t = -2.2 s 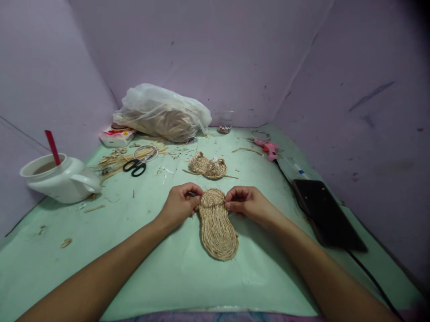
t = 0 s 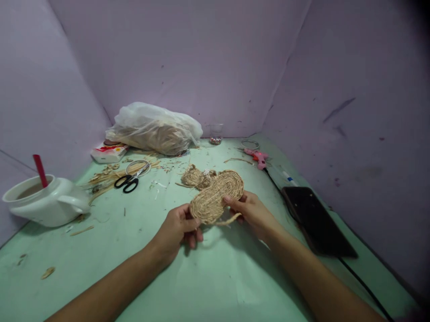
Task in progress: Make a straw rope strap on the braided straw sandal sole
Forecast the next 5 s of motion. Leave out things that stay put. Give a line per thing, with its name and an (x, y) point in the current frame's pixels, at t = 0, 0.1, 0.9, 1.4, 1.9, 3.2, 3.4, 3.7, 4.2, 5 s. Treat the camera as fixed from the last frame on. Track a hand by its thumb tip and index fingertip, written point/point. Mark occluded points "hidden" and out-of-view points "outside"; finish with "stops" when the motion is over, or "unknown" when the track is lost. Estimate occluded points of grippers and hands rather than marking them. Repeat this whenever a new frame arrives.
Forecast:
braided straw sandal sole: (216, 198) (217, 204) (206, 223) (207, 224) (208, 224) (198, 207) (198, 205) (201, 203) (205, 210) (221, 219)
short straw rope strand: (223, 223) (227, 229) hidden hidden hidden (214, 210) (216, 209) (218, 207) (231, 200) (228, 193)
left hand: (207, 219)/(202, 215) (207, 219)/(203, 217) (201, 215)/(197, 217) (197, 205)/(195, 214) (197, 206)/(196, 216) (210, 230)/(205, 218) (204, 225)/(200, 220) (202, 230)/(201, 222) (205, 222)/(201, 224) (212, 227)/(218, 238)
right hand: (221, 197)/(226, 205) (221, 203)/(222, 203) (224, 206)/(224, 210) (215, 226)/(220, 223) (213, 227)/(220, 223) (205, 223)/(208, 225) (205, 222)/(208, 223) (206, 215)/(210, 220) (225, 194)/(229, 200) (227, 199)/(218, 195)

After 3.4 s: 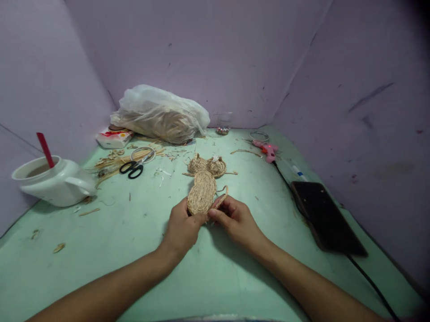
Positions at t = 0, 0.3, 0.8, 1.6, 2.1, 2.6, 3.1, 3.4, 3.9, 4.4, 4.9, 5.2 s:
braided straw sandal sole: (202, 194) (205, 193) (209, 200) (226, 210) (215, 215) (215, 216) (215, 216) (210, 213) (209, 223) (210, 226) stops
short straw rope strand: (221, 199) (223, 197) (237, 191) (235, 184) (233, 179) (233, 179) (233, 179) (233, 179) (233, 179) (234, 178) (212, 197) (204, 179)
left hand: (208, 214)/(205, 209) (206, 219)/(205, 210) (210, 211)/(205, 213) (216, 216)/(222, 227) (204, 204)/(201, 214) (204, 206)/(203, 214) (204, 206)/(204, 211) (205, 196)/(207, 200) (202, 207)/(202, 211) (185, 190)/(182, 200) (197, 200)/(197, 162) (198, 198)/(198, 202)
right hand: (209, 211)/(212, 213) (211, 204)/(214, 210) (232, 184)/(235, 190) (234, 189)/(225, 184) (223, 191)/(224, 197) (225, 194)/(220, 196) (224, 193)/(222, 196) (224, 197)/(218, 194) (238, 186)/(236, 185) (241, 187)/(241, 188) (236, 207)/(235, 214) (224, 194)/(224, 200)

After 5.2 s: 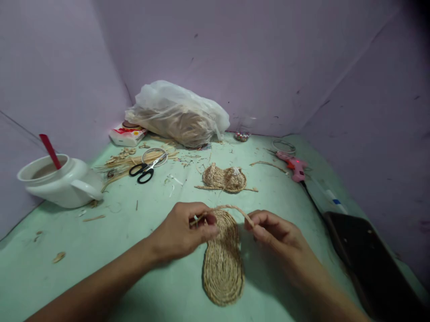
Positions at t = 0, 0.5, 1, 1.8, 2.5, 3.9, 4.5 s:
short straw rope strand: (227, 207) (221, 202) (220, 201) (226, 214) (229, 205) stops
left hand: (216, 226)/(215, 230) (204, 215)/(208, 220) (201, 219)/(207, 221) (206, 221)/(212, 220) (210, 222)/(213, 220) (207, 222)/(211, 216) (209, 222)/(210, 216)
right hand: (251, 229)/(248, 233) (240, 218)/(237, 221) (237, 227)/(233, 222) (241, 228)/(239, 225) (242, 228)/(242, 226) (242, 232)/(244, 219) (243, 231)/(243, 220)

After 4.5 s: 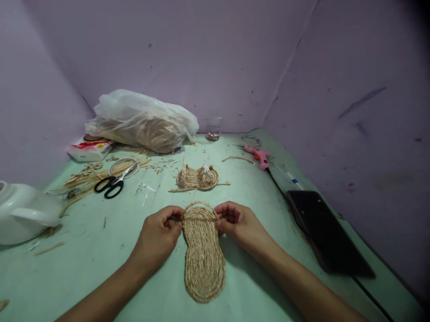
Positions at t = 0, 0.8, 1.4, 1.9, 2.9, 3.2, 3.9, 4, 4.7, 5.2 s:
short straw rope strand: (200, 203) (200, 204) (202, 209) (198, 212) (199, 219) (199, 218) (199, 217) (200, 218) (200, 220) (198, 210)
left hand: (182, 224)/(185, 218) (188, 222)/(187, 220) (181, 224)/(187, 224) (171, 227)/(180, 225) (176, 231)/(180, 237) (176, 230)/(180, 237) (175, 231)/(179, 236) (176, 230)/(179, 235) (177, 230)/(181, 233) (171, 218)/(174, 224)
right hand: (214, 225)/(214, 214) (215, 225)/(214, 216) (215, 223)/(212, 221) (214, 220)/(213, 223) (220, 224)/(215, 228) (221, 226)/(216, 227) (221, 226)/(217, 226) (221, 227)/(217, 228) stops

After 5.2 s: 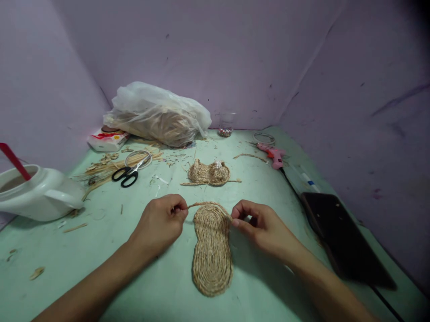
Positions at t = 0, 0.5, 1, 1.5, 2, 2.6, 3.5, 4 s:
short straw rope strand: (210, 204) (197, 193) (181, 202) (188, 227) (197, 234) (205, 222) (207, 213) (210, 210)
left hand: (184, 210)/(186, 215) (183, 204)/(188, 215) (185, 199)/(180, 207) (195, 215)/(184, 223) (209, 230)/(192, 238) (189, 211)/(184, 212) (187, 217)/(193, 220) (192, 217)/(197, 223)
right hand: (231, 222)/(231, 224) (200, 218)/(200, 214) (197, 238)/(194, 242) (205, 245)/(192, 243) (204, 248)/(205, 262) (211, 238)/(217, 251) (226, 206)/(223, 211) (227, 210)/(225, 211)

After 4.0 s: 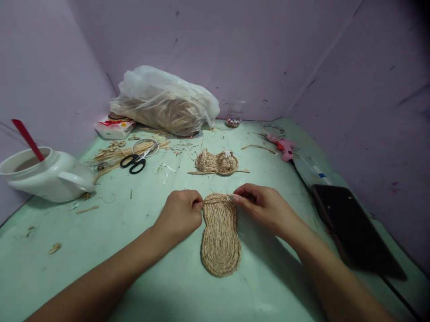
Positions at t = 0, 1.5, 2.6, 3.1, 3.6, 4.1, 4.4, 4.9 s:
braided straw sandal sole: (220, 235) (220, 235) (220, 235) (220, 235) (220, 235) (220, 235) (220, 235) (232, 238)
short straw rope strand: (218, 198) (222, 183) (224, 182) (223, 182) (219, 182) (216, 189) (223, 214) (233, 216)
left hand: (200, 204)/(205, 209) (204, 202)/(206, 203) (206, 200)/(205, 204) (202, 202)/(204, 205) (194, 206)/(197, 211) (188, 208)/(196, 208) (200, 201)/(204, 188) (220, 209)/(223, 203)
right hand: (236, 198)/(233, 199) (236, 206)/(235, 201) (236, 206)/(232, 203) (236, 205)/(231, 204) (234, 203)/(232, 203) (231, 204)/(231, 208) (233, 211)/(229, 212) (239, 207)/(229, 206)

